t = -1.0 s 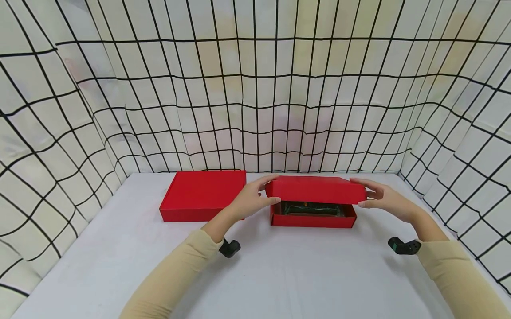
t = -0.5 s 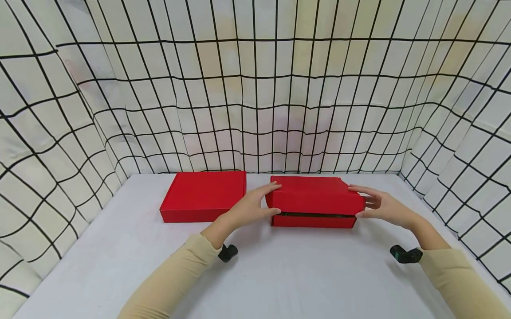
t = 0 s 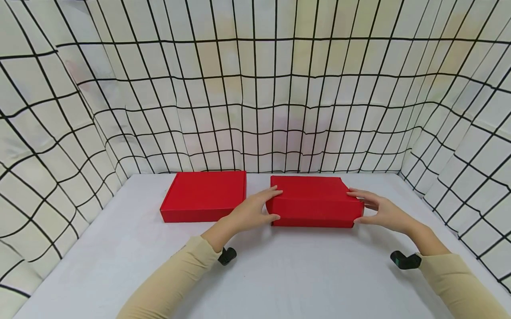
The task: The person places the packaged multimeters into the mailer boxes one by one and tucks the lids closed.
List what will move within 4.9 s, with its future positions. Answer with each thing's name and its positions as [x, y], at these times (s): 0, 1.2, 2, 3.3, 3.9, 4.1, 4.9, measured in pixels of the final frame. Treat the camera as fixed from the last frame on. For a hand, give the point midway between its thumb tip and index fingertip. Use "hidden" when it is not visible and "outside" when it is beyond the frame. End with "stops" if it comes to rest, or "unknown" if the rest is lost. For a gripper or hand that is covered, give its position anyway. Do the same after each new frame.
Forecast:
left hand: [271, 204] [273, 212] [281, 210] [279, 211] unknown
right hand: [339, 205] [335, 214] [321, 210] [320, 210] [319, 208] [322, 209] [344, 217]

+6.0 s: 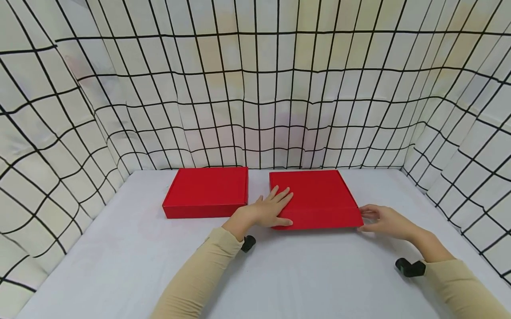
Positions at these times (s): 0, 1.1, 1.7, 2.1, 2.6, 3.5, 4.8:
left hand: [283, 208] [282, 207] [281, 205] [279, 204] [278, 203] [260, 215] [264, 219]
right hand: [346, 219] [348, 217] [333, 204] [320, 203] [319, 204] unknown

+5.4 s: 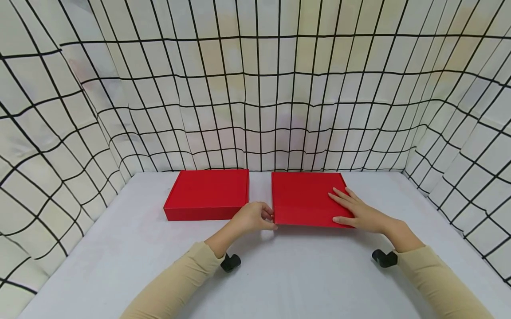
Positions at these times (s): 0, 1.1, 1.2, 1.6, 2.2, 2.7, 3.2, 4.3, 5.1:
left hand: [265, 221] [269, 198] [271, 196] [279, 200] [286, 205] unknown

